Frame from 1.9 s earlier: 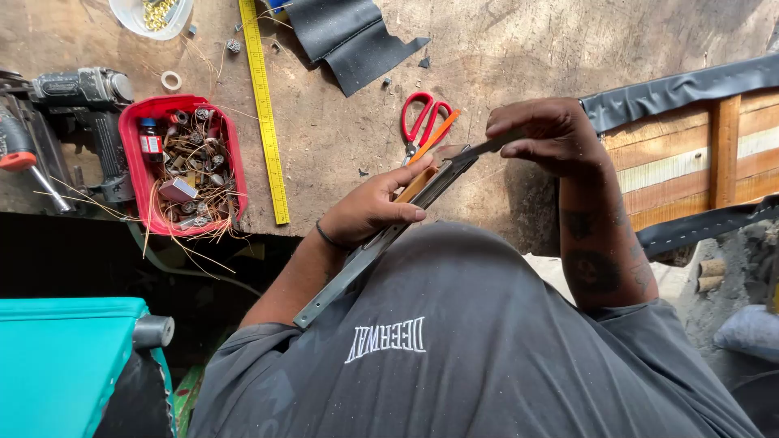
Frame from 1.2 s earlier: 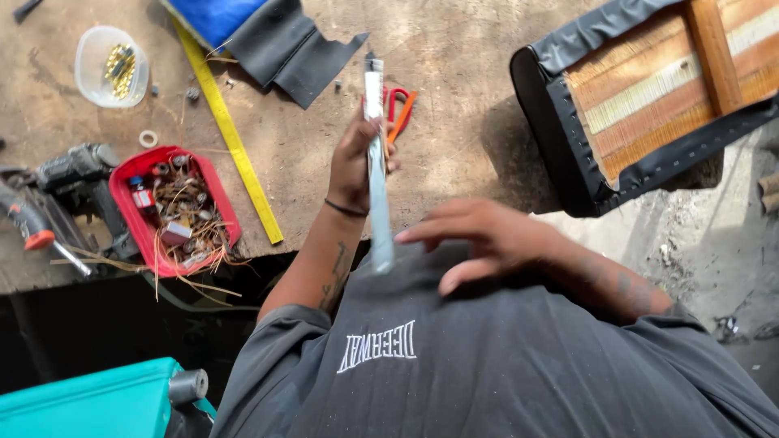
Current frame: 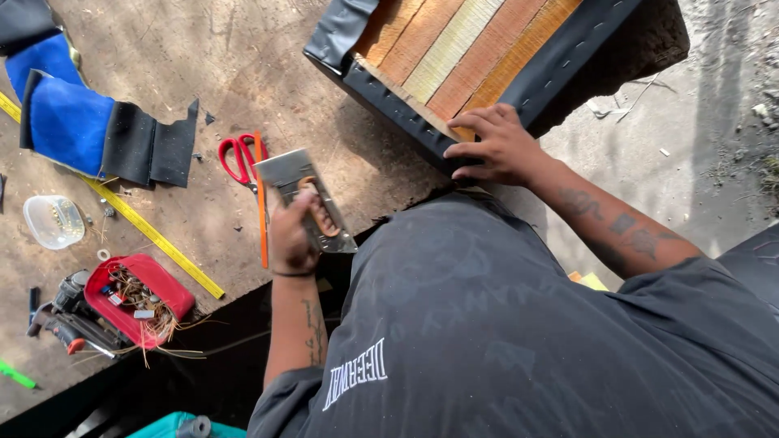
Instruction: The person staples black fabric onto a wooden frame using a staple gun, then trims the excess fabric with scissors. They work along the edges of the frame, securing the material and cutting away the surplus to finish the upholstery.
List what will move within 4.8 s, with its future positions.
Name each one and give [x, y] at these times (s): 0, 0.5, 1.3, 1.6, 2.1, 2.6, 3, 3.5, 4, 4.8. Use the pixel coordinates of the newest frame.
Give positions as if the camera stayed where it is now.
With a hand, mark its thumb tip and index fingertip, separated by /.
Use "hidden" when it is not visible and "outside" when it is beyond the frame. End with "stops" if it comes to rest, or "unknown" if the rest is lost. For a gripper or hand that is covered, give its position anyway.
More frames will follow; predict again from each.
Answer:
metal staple gun: [307, 202] [425, 174] [437, 180] [373, 206] [309, 208] [306, 223] stops
claw hammer: [58, 328] [58, 328] [58, 328] [58, 328] [58, 328] [58, 328] [58, 328] [66, 328] outside [323, 223]
wooden frame with black fabric: [475, 55] [488, 50] [481, 55] [502, 50] [515, 18] [507, 8] [517, 0] [530, 9] outside outside
left hand: [311, 206]/[313, 201] [422, 190]/[408, 187] [444, 197]/[422, 196] [386, 220]/[375, 221] [323, 228]/[309, 216] [279, 235]/[265, 228] [98, 333]/[86, 330] [91, 321]/[87, 339] [20, 400]/[42, 374] [347, 231]/[339, 227]
right hand: [453, 177]/[447, 153] [464, 171]/[471, 165] [470, 169]/[473, 170] [460, 168]/[457, 155] [442, 159]/[435, 141] [444, 130]/[441, 114] [447, 126]/[445, 106] [440, 101]/[453, 95] [446, 93]/[448, 84] [454, 96]/[445, 83]

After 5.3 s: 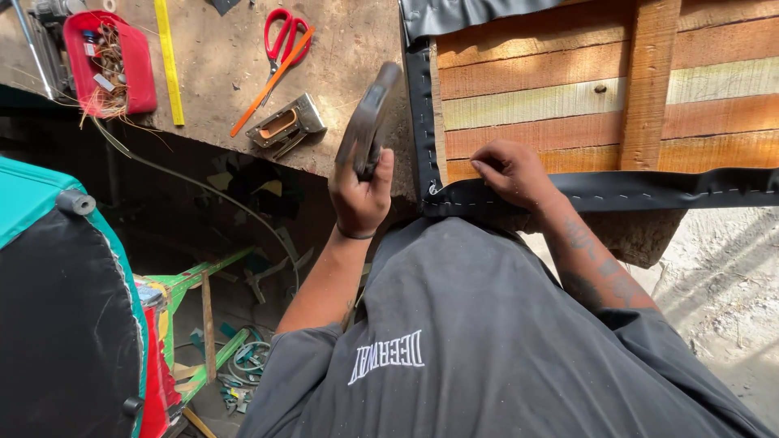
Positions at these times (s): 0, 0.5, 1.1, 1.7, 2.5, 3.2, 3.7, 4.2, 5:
claw hammer: [368, 128] [391, 144] [412, 187] [406, 185] [399, 72] [397, 107] [377, 140] [354, 134] [340, 137]
wooden frame with black fabric: [621, 97] [621, 97] [621, 97] [621, 97] [621, 97] [621, 97] [621, 97] [621, 97] [541, 17]
left hand: [388, 154]/[369, 137] [401, 163]/[385, 141] [418, 201]/[408, 184] [412, 197]/[400, 186] [407, 85]/[396, 70] [410, 124]/[397, 115] [389, 149]/[371, 142] [385, 163]/[379, 155] [363, 23]/[359, 21]
right hand: [474, 163]/[471, 158] [479, 161]/[475, 158] [480, 157]/[475, 155] [478, 158]/[475, 155] [482, 156]/[478, 154] [482, 150]/[478, 150] [499, 152]/[496, 147] outside [582, 203]/[569, 221]

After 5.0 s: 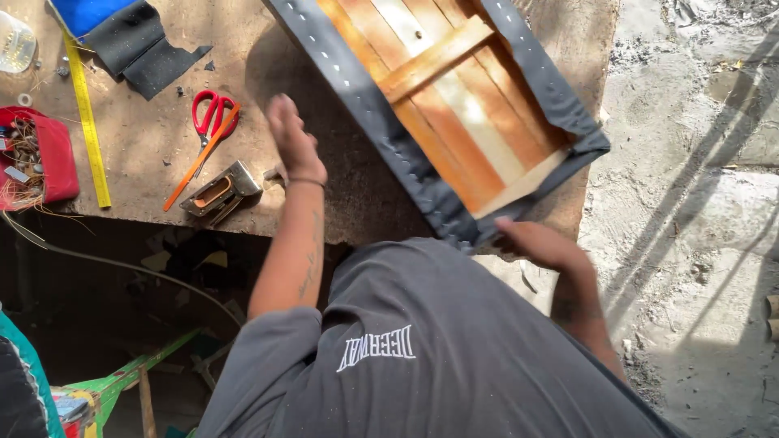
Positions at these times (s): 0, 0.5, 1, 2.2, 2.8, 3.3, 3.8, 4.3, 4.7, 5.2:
metal staple gun: [222, 193] [222, 193] [222, 193] [222, 193] [239, 191] [270, 192] [272, 184] [271, 180] [286, 184] [302, 186]
wooden frame with black fabric: [436, 79] [382, 100] [382, 108] [352, 52] [356, 55] [361, 54] [363, 60] [363, 59] [359, 64] [360, 73]
left hand: [283, 95]/[281, 94] [291, 153]/[277, 139] [356, 216]/[345, 202] [167, 138]/[164, 138] [246, 213]/[231, 211] [281, 210]/[273, 206] [274, 211]/[274, 205] [278, 201]/[275, 196] [294, 203]/[287, 204] [310, 206]/[302, 206]
right hand: [495, 219]/[492, 238] [351, 262]/[344, 248] [356, 220]/[373, 210] [291, 137]/[329, 145] [300, 167]/[329, 169] [303, 166]/[331, 167] [306, 166]/[328, 167] [306, 165]/[326, 165] [314, 153]/[305, 141] [318, 149]/[300, 134]

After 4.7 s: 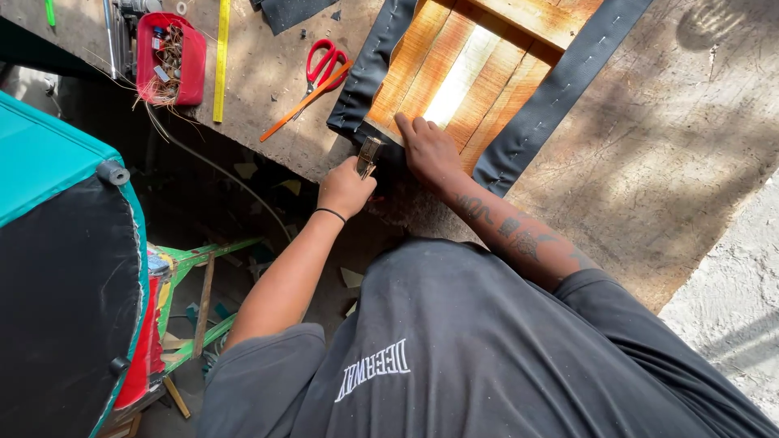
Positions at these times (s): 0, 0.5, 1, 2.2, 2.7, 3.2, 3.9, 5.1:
metal staple gun: [369, 157] [383, 165] [402, 177] [441, 205] [459, 212] [342, 210] [329, 187] [329, 187]
claw hammer: [377, 180] [377, 180] [377, 180] [377, 180] [377, 180] [377, 180] [353, 159] [341, 160]
wooden frame with black fabric: [484, 55] [482, 64] [479, 67] [475, 87] [476, 90] [474, 86] [461, 65] [470, 79]
left hand: [370, 179]/[364, 177] [383, 189]/[376, 185] [400, 199]/[394, 197] [432, 225]/[424, 221] [442, 230]/[437, 224] [351, 214]/[346, 219] [359, 177]/[359, 177] [355, 176]/[342, 158]
right hand: [405, 136]/[401, 122] [410, 134]/[398, 114] [412, 131]/[399, 111] [432, 119]/[417, 107] [440, 124]/[418, 109] [428, 121]/[417, 112] [430, 202]/[413, 144] [437, 197]/[434, 140]

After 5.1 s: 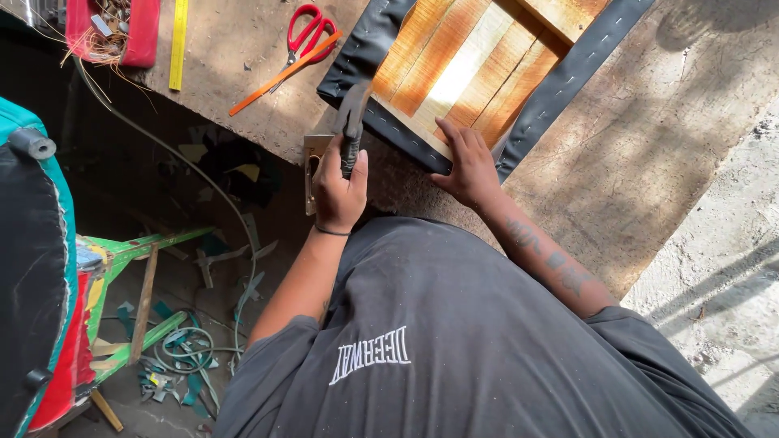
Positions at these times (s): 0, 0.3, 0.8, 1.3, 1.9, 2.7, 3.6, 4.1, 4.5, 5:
metal staple gun: [315, 168] [315, 168] [315, 168] [315, 168] [315, 168] [315, 168] [315, 168] [315, 168] [315, 168] [312, 117]
claw hammer: [352, 131] [358, 136] [345, 127] [377, 143] [404, 163] [428, 184] [445, 197] [275, 157] [301, 132] [282, 91]
wooden frame with black fabric: [481, 55] [475, 60] [478, 63] [475, 65] [476, 68] [470, 74] [470, 75] [468, 72] [485, 57] [480, 48]
left hand: [360, 151]/[347, 131] [362, 152]/[351, 136] [352, 148]/[338, 130] [382, 167]/[369, 146] [402, 183]/[393, 163] [424, 201]/[421, 178] [438, 213]/[439, 193] [289, 162]/[265, 159] [352, 180]/[303, 147] [313, 143]/[297, 100]
right hand: [436, 179]/[440, 118] [434, 178]/[441, 111] [431, 178]/[450, 100] [465, 123]/[467, 90] [470, 112]/[467, 88] [475, 108]/[471, 85] [479, 106]/[475, 86] [455, 126]/[454, 105] [459, 125]/[457, 107] [460, 112]/[462, 97]

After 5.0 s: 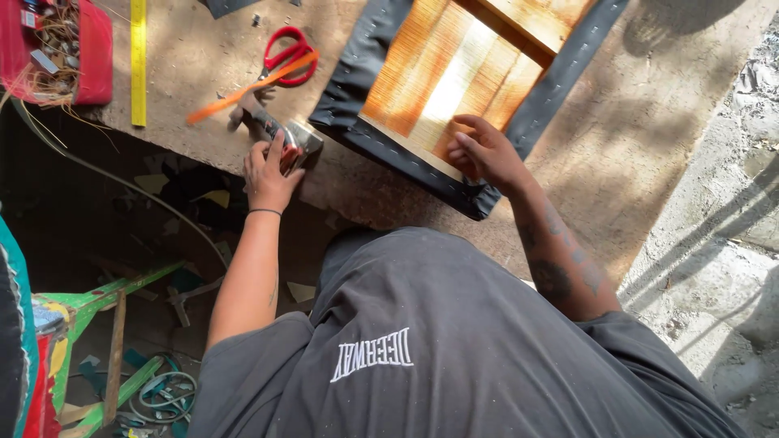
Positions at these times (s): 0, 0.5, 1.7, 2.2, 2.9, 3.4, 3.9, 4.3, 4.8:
metal staple gun: [298, 148] [229, 87] [243, 103] stops
claw hammer: [262, 123] [198, 48] [221, 71] stops
wooden frame with black fabric: [469, 71] [478, 6] [478, 6] [478, 6] [485, 15] [485, 15] [496, 19] [494, 22] [499, 16]
red-handled scissors: [282, 63] [270, 40] [340, 93] [563, 238] [569, 313] [583, 267] [592, 225] [574, 216] [569, 211]
thin orange strip: [252, 88] [225, 13] [222, 1] stops
left hand: [299, 173]/[280, 131] [267, 53]/[250, 27] [277, 45]/[289, 55] [575, 173]/[566, 206] [498, 162]/[520, 132] [548, 191]/[557, 172] [558, 190]/[560, 191] [560, 188]/[554, 193] [564, 181]/[560, 177]
right hand: [457, 135]/[454, 119] [541, 137]/[565, 125] [433, 140]/[485, 96] [557, 252]/[568, 224] [587, 319]/[589, 285] [569, 279]/[600, 251] [582, 239]/[603, 213] [571, 224]/[584, 209] [565, 223]/[576, 209]

